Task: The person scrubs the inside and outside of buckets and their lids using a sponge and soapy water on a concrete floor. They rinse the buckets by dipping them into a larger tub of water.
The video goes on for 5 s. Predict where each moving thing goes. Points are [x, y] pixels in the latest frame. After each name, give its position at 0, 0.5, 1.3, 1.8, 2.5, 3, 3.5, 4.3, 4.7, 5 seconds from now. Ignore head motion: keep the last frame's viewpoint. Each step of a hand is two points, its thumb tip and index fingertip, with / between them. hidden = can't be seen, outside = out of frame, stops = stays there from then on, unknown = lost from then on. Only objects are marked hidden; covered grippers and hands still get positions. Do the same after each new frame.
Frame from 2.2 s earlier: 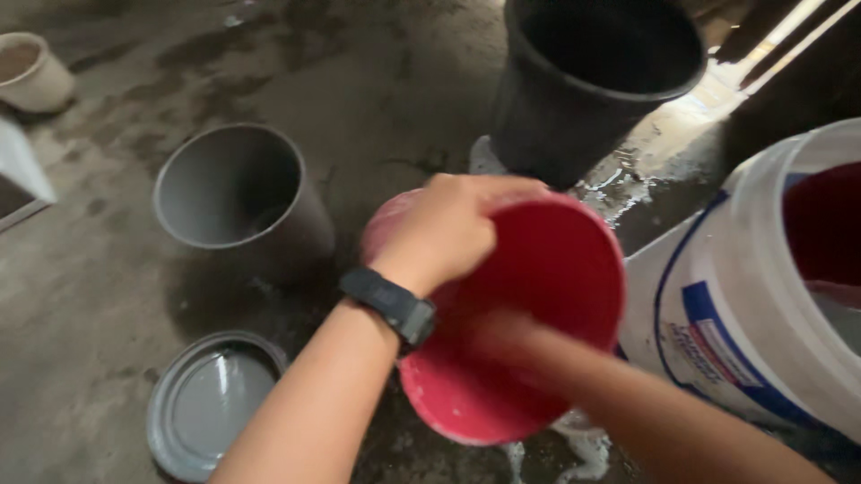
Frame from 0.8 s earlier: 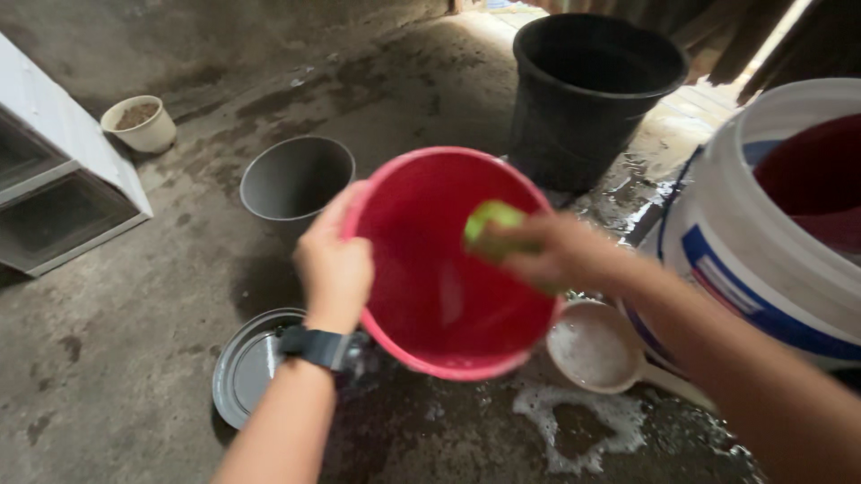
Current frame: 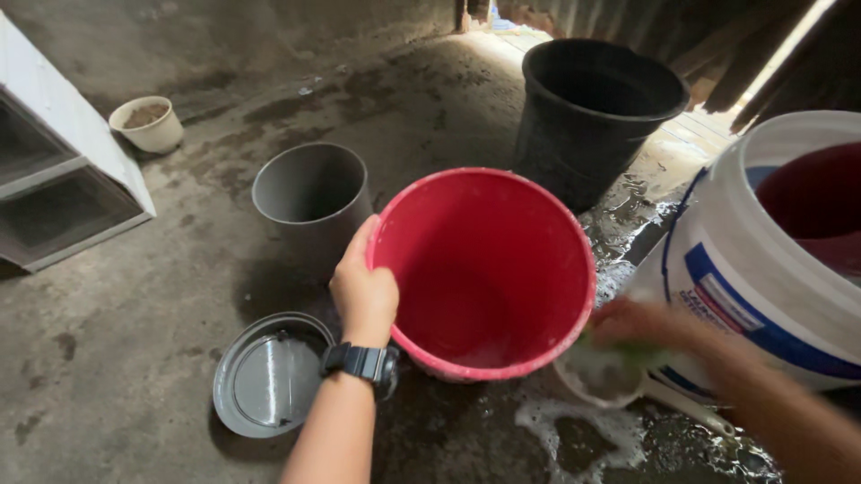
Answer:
red plastic bucket: [480, 276] [508, 275] [525, 270] [516, 276] [513, 289] [519, 285] [523, 293] [524, 291] [529, 291] [538, 292]
green sponge: [622, 352] [527, 294] [495, 347] [481, 372] [463, 334] hidden hidden hidden hidden hidden
left hand: [372, 269]/[372, 218] [426, 266]/[416, 205] [435, 236]/[449, 205] [434, 230]/[443, 202] [437, 234]/[448, 207] [440, 229]/[456, 204] [445, 236]/[465, 207] [446, 233]/[466, 207] [449, 235]/[466, 206] [451, 235]/[464, 214]
right hand: [592, 342]/[589, 333] [471, 284]/[486, 275] [446, 355]/[451, 356] [445, 361]/[453, 363] [439, 385]/[450, 384] [474, 337]/[487, 344] [475, 351]/[480, 353] [463, 391]/[457, 385] [476, 376]/[466, 367] [480, 393]/[464, 381]

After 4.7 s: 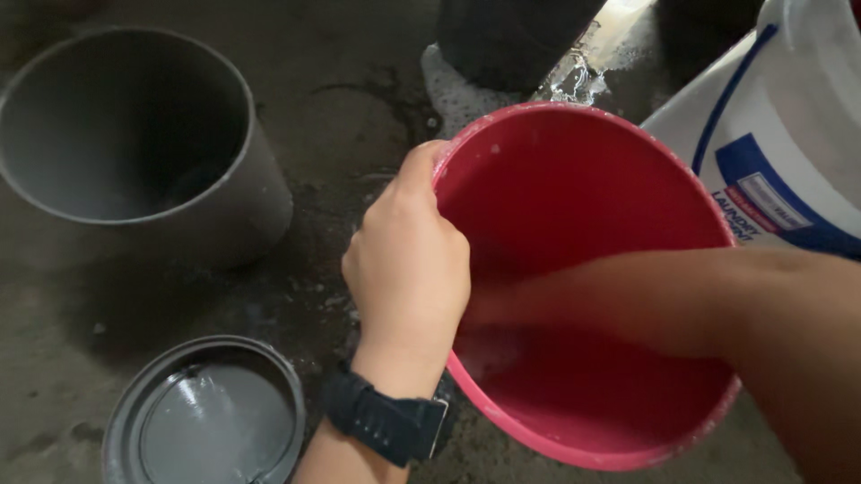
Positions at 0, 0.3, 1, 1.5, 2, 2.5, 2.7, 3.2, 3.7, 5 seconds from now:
red plastic bucket: [581, 282] [581, 273] [523, 326] [516, 337] [517, 339] [517, 341] [518, 342] [523, 343] [527, 341] [521, 355]
left hand: [419, 203]/[439, 144] [420, 199]/[431, 156] [346, 273]/[358, 209] [429, 229]/[477, 179] unknown
right hand: [459, 346]/[441, 333] [469, 365]/[442, 351] [468, 290]/[459, 276] [324, 362]/[306, 337] [377, 328]/[364, 302] [354, 350]/[342, 324] [343, 357]/[329, 331] [349, 353]/[335, 328] [364, 296]/[352, 281] [373, 331]/[373, 309]

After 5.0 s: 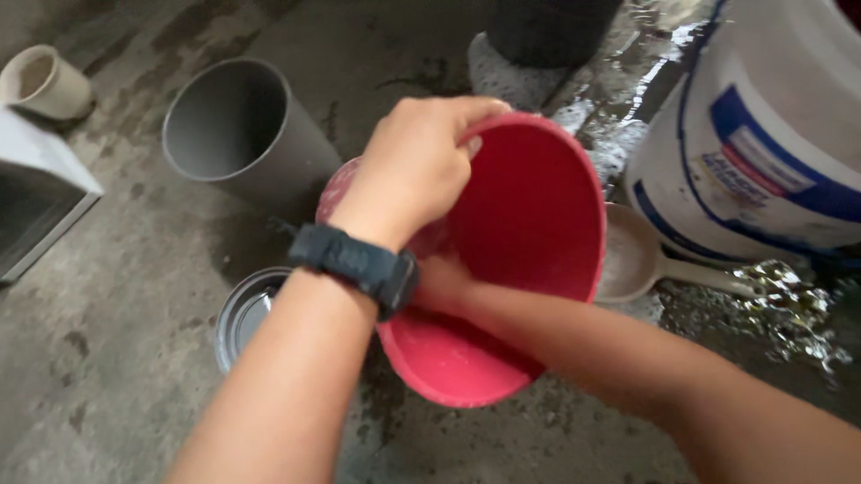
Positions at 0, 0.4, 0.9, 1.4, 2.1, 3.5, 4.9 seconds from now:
red plastic bucket: [478, 258] [475, 260] [478, 257] [478, 268] [486, 244] [499, 248] [500, 253]
left hand: [474, 137]/[510, 105] [489, 142]/[524, 114] [476, 147]/[509, 112] [469, 155]/[505, 119] [370, 238]/[353, 193] [483, 104]/[516, 80] [488, 139]/[500, 116]
right hand: [419, 275]/[423, 260] [421, 257]/[423, 247] [414, 267]/[413, 260] [411, 285]/[413, 276] [428, 256]/[431, 251] [454, 288]/[453, 268] [433, 259]/[429, 247]

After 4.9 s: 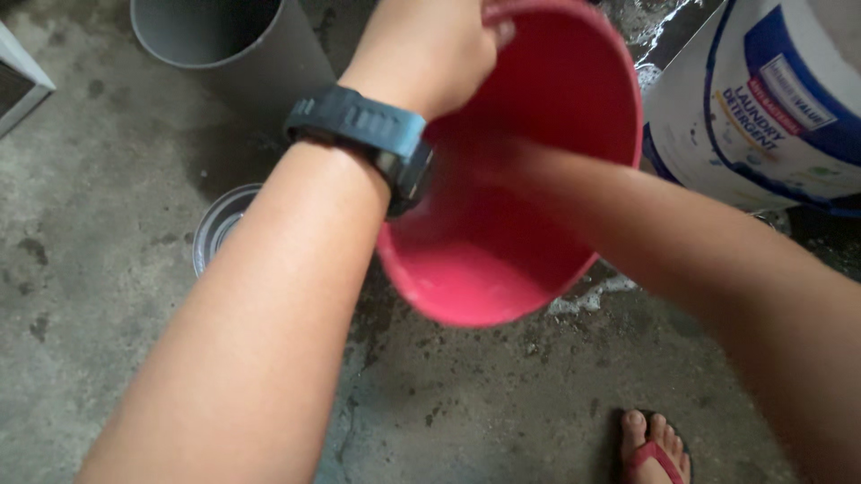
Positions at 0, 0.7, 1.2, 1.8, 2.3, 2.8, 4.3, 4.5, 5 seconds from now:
red plastic bucket: [509, 168] [511, 172] [514, 175] [513, 199] [478, 210] [489, 176] [530, 134] [542, 131] [539, 135]
left hand: [514, 27]/outside [531, 31]/outside [530, 34]/[566, 2] [573, 65]/[603, 46] [426, 102]/[460, 65] [361, 123]/[359, 86] outside outside outside
right hand: [428, 184]/[423, 172] [411, 209]/[409, 188] [424, 197]/[427, 173] [421, 228]/[424, 206] [410, 199]/[408, 182] [410, 205]/[405, 193] [406, 165]/[397, 153] [418, 112]/[404, 107] [401, 158]/[400, 129]

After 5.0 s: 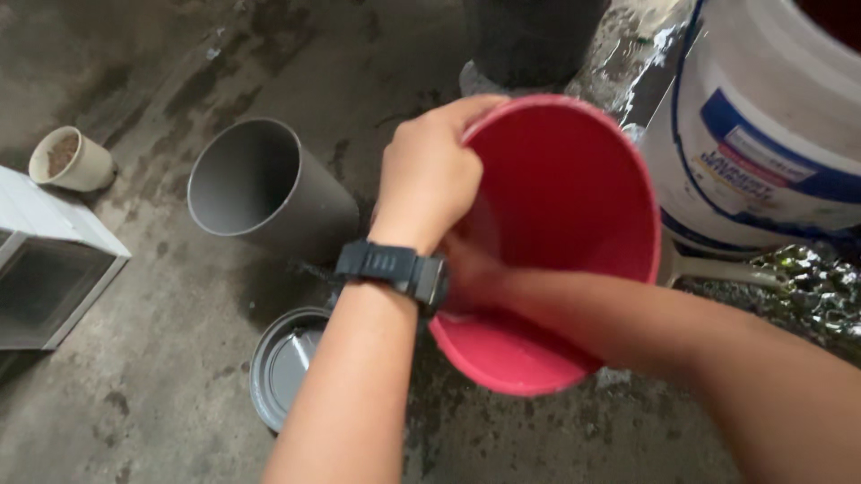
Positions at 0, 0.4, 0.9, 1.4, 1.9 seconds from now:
red plastic bucket: [541, 245] [535, 240] [528, 229] [541, 238] [446, 207]
left hand: [458, 141]/[499, 96] [452, 137]/[496, 92] [440, 136]/[477, 87] [475, 142]/[506, 91] [327, 202]/[329, 147]
right hand: [429, 264]/[424, 237] [418, 252]/[412, 230] [419, 240]/[413, 225] [435, 299]/[426, 287] [527, 287]/[534, 276]

